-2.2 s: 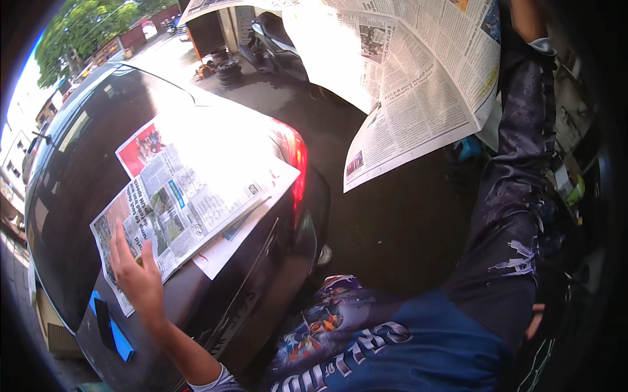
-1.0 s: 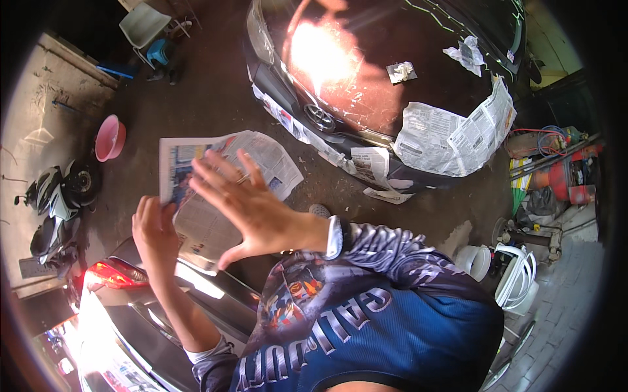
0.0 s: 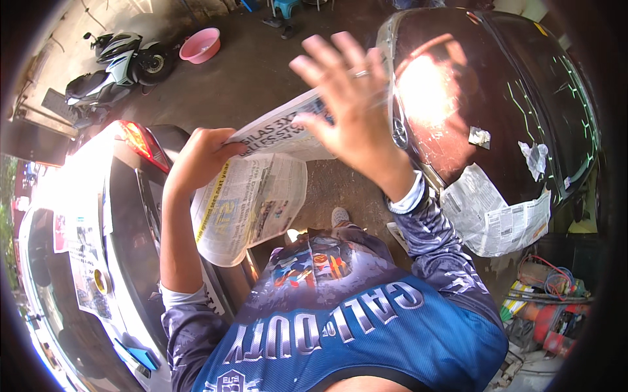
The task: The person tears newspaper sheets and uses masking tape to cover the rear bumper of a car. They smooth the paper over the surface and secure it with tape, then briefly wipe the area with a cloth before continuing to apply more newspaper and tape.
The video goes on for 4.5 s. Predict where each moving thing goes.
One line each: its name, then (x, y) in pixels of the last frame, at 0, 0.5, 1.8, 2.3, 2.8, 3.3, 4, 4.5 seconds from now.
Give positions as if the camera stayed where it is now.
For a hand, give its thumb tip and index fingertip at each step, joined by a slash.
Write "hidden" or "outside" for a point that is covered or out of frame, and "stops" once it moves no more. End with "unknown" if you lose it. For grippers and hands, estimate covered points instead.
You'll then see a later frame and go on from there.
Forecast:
newspaper sheet with basketball photo: (294, 132) (357, 140) (319, 175) (335, 184) (361, 163) (380, 138) (363, 125) (368, 104)
newspaper sheet with yellow-highlighted headline: (245, 206) (243, 216) (240, 204) (226, 201) (240, 176) (236, 169) (216, 167) (210, 165)
left hand: (241, 150)/(241, 144) (242, 150)/(244, 143) (194, 170)/(196, 166) (176, 204)/(177, 195) (176, 198)/(174, 185) (159, 181)/(163, 182) (156, 199)/(162, 192) (201, 220)/(193, 208)
right hand: (300, 119)/(297, 66) (267, 144)/(268, 137) (222, 178)/(232, 162) (254, 199)/(265, 181) (404, 157)/(405, 145) (441, 118)/(437, 114) (427, 112)/(419, 117) (427, 133)/(423, 123)

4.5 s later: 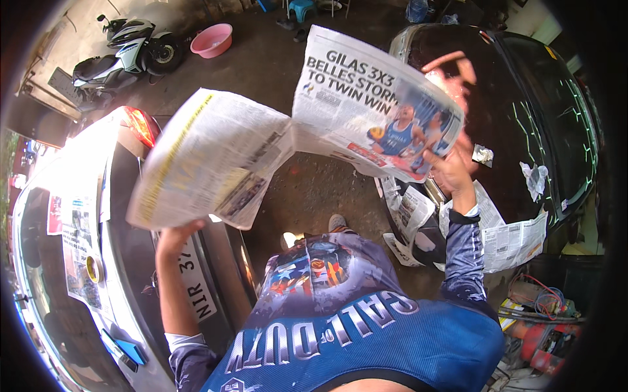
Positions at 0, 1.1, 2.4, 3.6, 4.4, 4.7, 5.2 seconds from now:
newspaper sheet with basketball photo: (373, 110) (424, 139) (315, 152) (218, 250) (209, 293) (212, 289) (245, 352)
newspaper sheet with yellow-highlighted headline: (211, 162) (188, 191) (82, 335) stops
roll of masking tape: (94, 269) (94, 269) (106, 273) hidden (251, 380) (253, 374) outside
left hand: (198, 216)/(190, 204) (170, 179)/(170, 175) (132, 268)/(127, 276) (250, 349)/(226, 301) (237, 356)/(235, 358) (235, 333)/(229, 350) outside
right hand: (430, 143)/(426, 132) (487, 133)/(488, 134) (328, 114)/(330, 110) (226, 160)/(218, 166) (173, 285)/(169, 281) (166, 276)/(164, 272) (257, 280)/(192, 308)

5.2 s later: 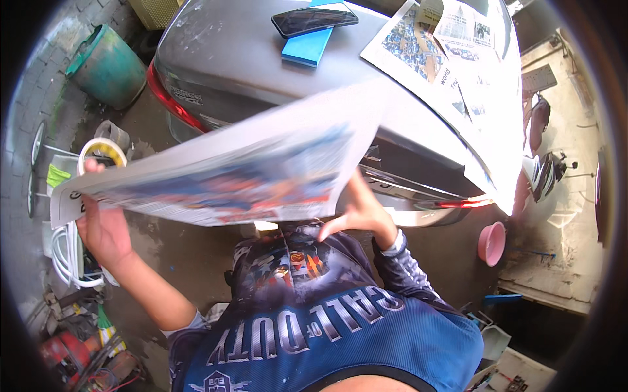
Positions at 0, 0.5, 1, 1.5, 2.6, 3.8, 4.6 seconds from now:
newspaper sheet with basketball photo: (245, 171) (224, 218) (304, 164) (304, 151) (275, 148) (259, 143) (262, 145)
roll of masking tape: (102, 159) (123, 199) (238, 117) (276, 152) (301, 172) (284, 149) (289, 154)
left hand: (86, 201)/(86, 179) (179, 202)/(155, 182) (279, 138)/(272, 134) (260, 154)/(263, 126) (294, 158)/(311, 175) (299, 172)/(300, 165) (300, 173)/(297, 170)
right hand: (322, 245)/(329, 146) (261, 182)/(263, 178) (381, 120)/(391, 112) (325, 156)/(326, 140) (303, 160)/(296, 142) (306, 161)/(308, 154) (308, 163)/(313, 160)

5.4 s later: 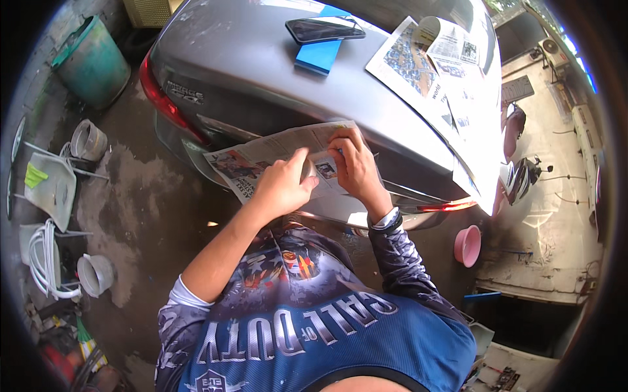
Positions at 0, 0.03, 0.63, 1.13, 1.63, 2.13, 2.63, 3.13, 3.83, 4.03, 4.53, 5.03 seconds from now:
newspaper sheet with basketball photo: (280, 157) (279, 155) (298, 174) (294, 175) (290, 178) (274, 171) (297, 174) (338, 152) (337, 147) (337, 143) (318, 158) (324, 154)
left hand: (312, 177)/(305, 152) (311, 174)/(307, 152) (327, 135)/(322, 134) (329, 114)/(318, 123) (325, 114)/(314, 122) (348, 145)/(335, 129) (243, 183)/(242, 170) (266, 147)/(260, 154) (274, 131)/(268, 139) (269, 157)/(263, 146) (237, 151)/(238, 153) (238, 139)/(240, 142)
right hand: (332, 151)/(332, 146) (335, 150)/(335, 144) (346, 130)/(351, 123) (347, 112)/(353, 111) (341, 110)/(349, 106) (351, 145)/(350, 116) (360, 141)/(363, 112) (305, 167)/(288, 148) (300, 160)/(284, 143) (307, 154)/(284, 138) (308, 152)/(287, 132) (237, 128)/(243, 126)

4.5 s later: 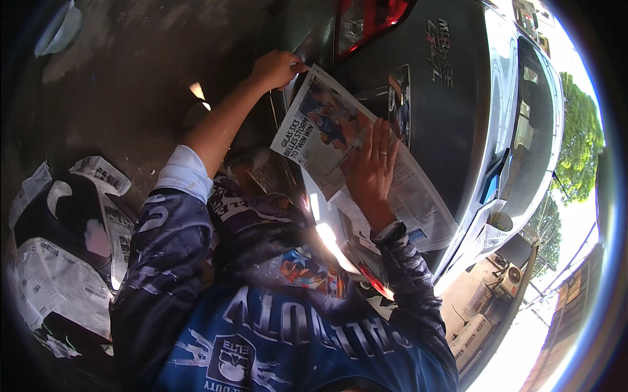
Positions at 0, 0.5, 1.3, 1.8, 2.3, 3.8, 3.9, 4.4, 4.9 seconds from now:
newspaper sheet with basketball photo: (358, 162) (349, 157) (308, 149) (331, 163) (382, 218) (261, 294) (282, 290) (266, 297) (216, 336)
roll of masking tape: hidden hidden hidden (212, 33) (499, 89) (480, 264) hidden hidden hidden
left hand: (304, 68)/(298, 69) (319, 64)/(313, 66) (279, 69)/(275, 75) (205, 24)/(207, 21) (450, 54)/(465, 64) (300, 266)/(302, 279) (310, 271)/(312, 281) (301, 335)/(302, 337) (229, 385)/(230, 388)
right hand: (356, 148)/(368, 121) (331, 59)/(330, 62) (282, 77)/(288, 72) (148, 67)/(154, 62) unknown

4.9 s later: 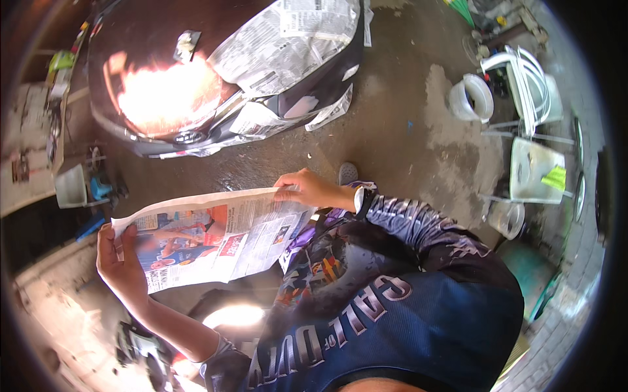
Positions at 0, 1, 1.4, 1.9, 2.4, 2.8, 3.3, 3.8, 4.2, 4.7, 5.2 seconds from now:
newspaper sheet with basketball photo: (211, 238) (206, 97) (223, 75) (237, 94) (236, 93) (235, 94) (233, 93) (234, 93) (236, 91) (233, 91) (239, 94)
left hand: (125, 223)/(117, 219) (176, 10)/(175, 8) (260, 48)/(278, 44) (261, 71)/(260, 67) (263, 70)/(260, 65) (263, 67)/(264, 62) (263, 67)/(265, 61) (263, 70)/(262, 65) (266, 73)/(265, 67) (266, 77)/(268, 73) (270, 78)/(272, 75)
right hand: (274, 200)/(272, 190) (257, 116)/(257, 116) (260, 106)/(260, 105) (267, 111)/(267, 113) (267, 111)/(265, 111) (265, 109)/(266, 116) (266, 110)/(270, 113) (266, 112)/(275, 113) (240, 95)/(257, 84) (239, 98)/(257, 88) (242, 96)/(260, 88)

